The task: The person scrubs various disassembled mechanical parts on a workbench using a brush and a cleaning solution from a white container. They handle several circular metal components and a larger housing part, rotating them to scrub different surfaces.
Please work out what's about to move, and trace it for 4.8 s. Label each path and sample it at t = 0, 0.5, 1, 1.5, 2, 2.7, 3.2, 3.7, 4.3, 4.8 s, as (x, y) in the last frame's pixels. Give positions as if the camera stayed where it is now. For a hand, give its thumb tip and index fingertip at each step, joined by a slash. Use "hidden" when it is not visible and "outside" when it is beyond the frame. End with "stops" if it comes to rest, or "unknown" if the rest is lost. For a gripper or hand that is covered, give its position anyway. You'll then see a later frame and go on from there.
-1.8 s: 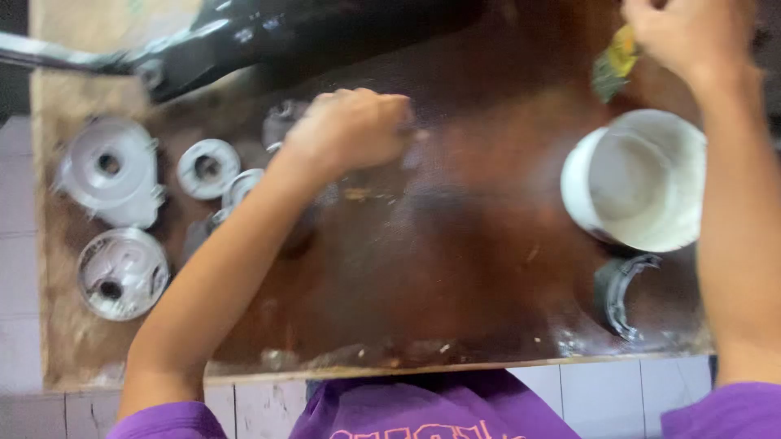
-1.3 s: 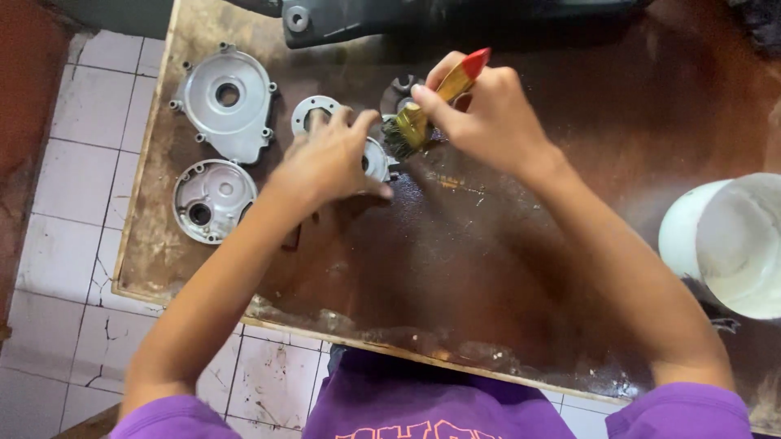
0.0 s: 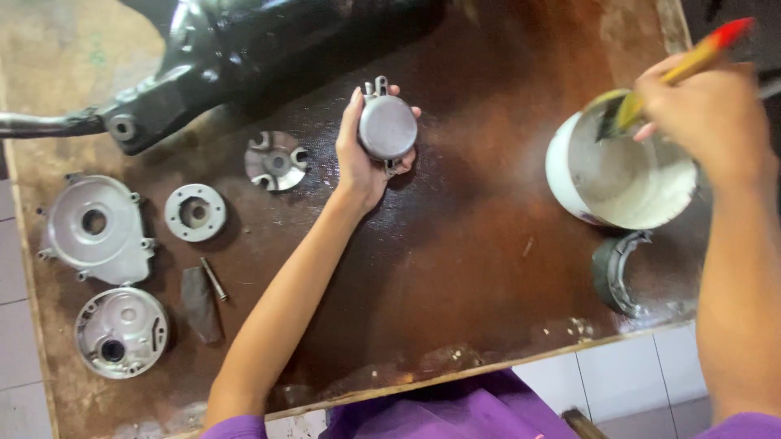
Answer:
yellow paintbrush with red tip: (669, 80) (429, 125) (430, 146) (440, 121) (441, 119) (452, 141) (451, 132) (448, 134) (441, 176) (436, 185)
small round silver motor end cap with two lugs: (387, 127) (343, 121) (351, 122) (360, 130) (364, 125) (348, 127) (342, 124) (344, 121) (364, 129) (365, 127)
left hand: (354, 94)/(399, 95) (314, 93)/(357, 85) (317, 94)/(365, 88) (326, 106)/(374, 103) (337, 106)/(367, 87) (314, 100)/(361, 89) (313, 106)/(363, 96) (309, 103)/(359, 96) (341, 112)/(368, 89) (358, 114)/(365, 92)
right hand: (644, 82)/(639, 94) (375, 106)/(386, 94) (384, 116)/(396, 114) (388, 106)/(402, 103) (389, 104)/(388, 112) (400, 116)/(408, 118) (397, 125)/(401, 125) (409, 106)/(416, 107) (412, 104)/(413, 106) (393, 150)/(394, 150)

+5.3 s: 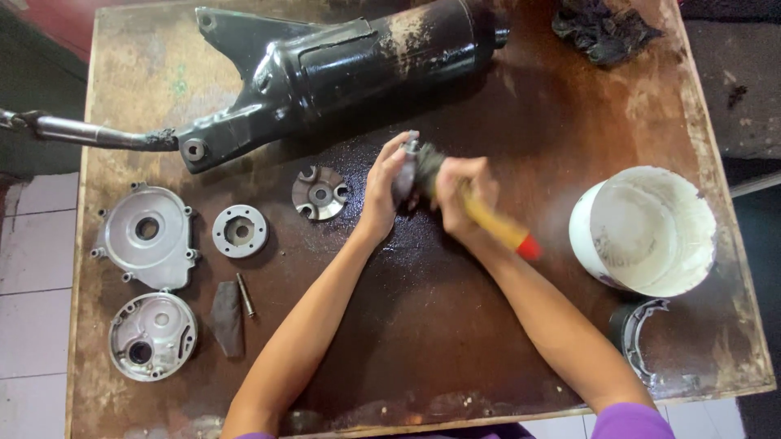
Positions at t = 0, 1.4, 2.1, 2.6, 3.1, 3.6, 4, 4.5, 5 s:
yellow paintbrush with red tip: (476, 210) (482, 201) (465, 220) (474, 202) (471, 206) (478, 190) (473, 199) (472, 205) (478, 208)
small round silver motor end cap with two lugs: (406, 172) (390, 168) (390, 167) (403, 170) (404, 169) (407, 171) (409, 173) stops
left hand: (394, 153)/(410, 135) (360, 140)/(402, 137) (360, 138)/(407, 139) (375, 146)/(415, 150) (379, 147)/(412, 150) (381, 147)/(419, 161) (381, 148)/(417, 162) (389, 149)/(424, 163) (390, 152)/(416, 137)
right hand: (445, 175)/(447, 177) (450, 163)/(456, 162) (431, 185)/(434, 191) (444, 168)/(444, 173) (440, 171)/(441, 172) (446, 161)/(447, 165) (434, 172)/(437, 176) (440, 170)/(444, 174) (438, 182)/(441, 177)

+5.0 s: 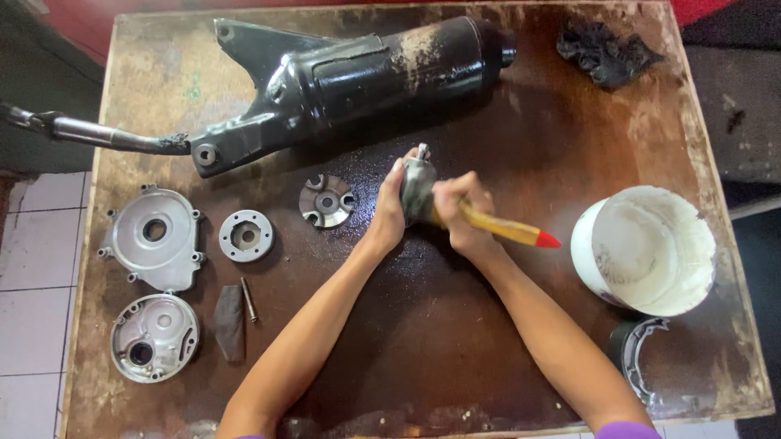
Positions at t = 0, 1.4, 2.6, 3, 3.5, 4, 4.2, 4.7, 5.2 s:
yellow paintbrush with red tip: (481, 221) (493, 195) (494, 193) (480, 226) (471, 221) (470, 231) (475, 221) (473, 225) (464, 227)
small round silver motor end cap with two lugs: (419, 183) (400, 170) (400, 176) (412, 182) (408, 172) (404, 170) (407, 179) stops
left hand: (397, 163)/(422, 149) (369, 152)/(415, 152) (370, 155)/(415, 158) (387, 158)/(415, 146) (398, 156)/(409, 139) (421, 168)/(404, 145) (409, 156)/(401, 147) (399, 158)/(418, 138) (390, 159)/(414, 140)
right hand: (443, 194)/(445, 190) (445, 176)/(449, 182) (456, 170)/(455, 174) (449, 192)/(451, 195) (443, 193)/(444, 195) (440, 195)/(445, 202) (455, 184)/(459, 190) (444, 185)/(447, 188) (439, 189)/(445, 188)

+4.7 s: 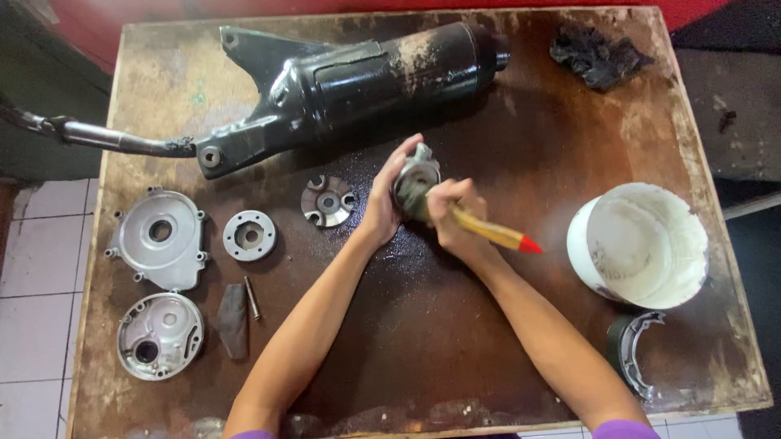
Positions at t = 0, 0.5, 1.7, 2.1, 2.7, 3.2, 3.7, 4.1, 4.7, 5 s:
yellow paintbrush with red tip: (471, 222) (462, 223) (479, 200) (468, 225) (707, 227) (688, 204) (481, 170) (455, 199) (480, 214) (474, 217)
small round silver motor end cap with two lugs: (417, 183) (412, 181) (400, 176) (403, 181) (423, 186) (421, 189) (414, 184) (404, 180) stops
left hand: (398, 159)/(417, 139) (390, 159)/(413, 141) (372, 158)/(398, 135) (376, 154)/(401, 133) (402, 159)/(427, 140) (400, 155)/(426, 145) (389, 157)/(415, 143) (379, 159)/(405, 142) (377, 158)/(403, 140) (372, 159)/(397, 139)
right hand: (442, 184)/(446, 187) (437, 187)/(443, 186) (437, 184)/(439, 188) (437, 191)/(435, 193) (672, 217)/(697, 221) (636, 166)/(638, 176) (439, 150)/(440, 154) (411, 183)/(416, 183) (448, 178)/(449, 182) (441, 178)/(441, 183)

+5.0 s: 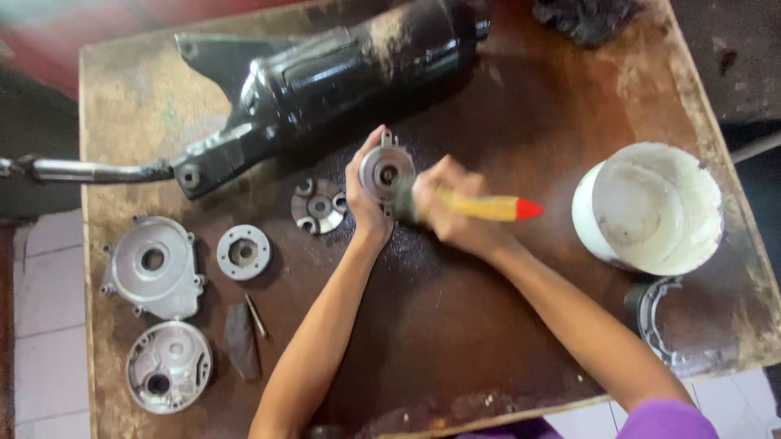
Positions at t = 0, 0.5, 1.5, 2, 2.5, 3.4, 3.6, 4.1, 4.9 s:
yellow paintbrush with red tip: (469, 205) (475, 197) (452, 193) (445, 209) (457, 203) (483, 170) (481, 173) (475, 162) (470, 193)
left hand: (355, 156)/(378, 130) (358, 159)/(384, 133) (360, 161)/(386, 134) (361, 162)/(389, 135) (355, 155)/(382, 127) (362, 153)/(389, 128) stops
right hand: (429, 169)/(430, 173) (435, 161)/(440, 165) (411, 151)/(418, 150) (412, 170)/(408, 156) (423, 165)/(425, 169) (443, 153)/(445, 158) (425, 171)/(425, 167) (416, 163)/(420, 162) (415, 188)/(421, 187)

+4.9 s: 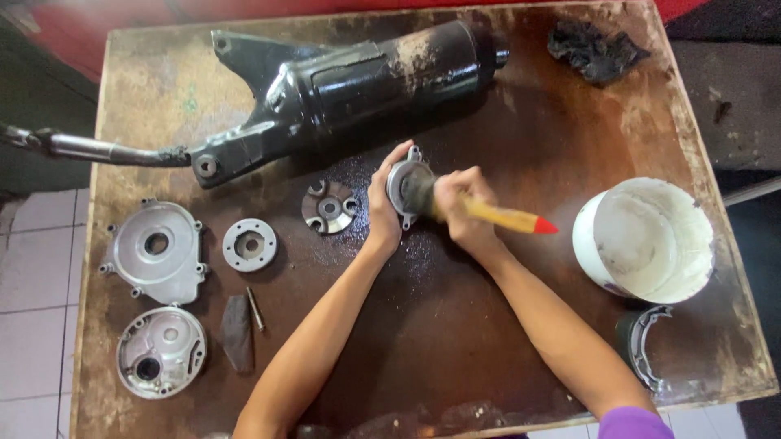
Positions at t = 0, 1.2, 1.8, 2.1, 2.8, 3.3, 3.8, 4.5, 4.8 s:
yellow paintbrush with red tip: (481, 211) (480, 211) (488, 194) (466, 222) (478, 196) (480, 194) (486, 195) (482, 205) (489, 192)
right hand: (429, 201)/(434, 200) (428, 200)/(433, 204) (452, 176)/(452, 178) (438, 183)/(444, 179) (446, 173)/(444, 176) (447, 173)/(447, 177) (450, 176)/(448, 179) (432, 194)/(435, 194) (451, 177)/(448, 181)

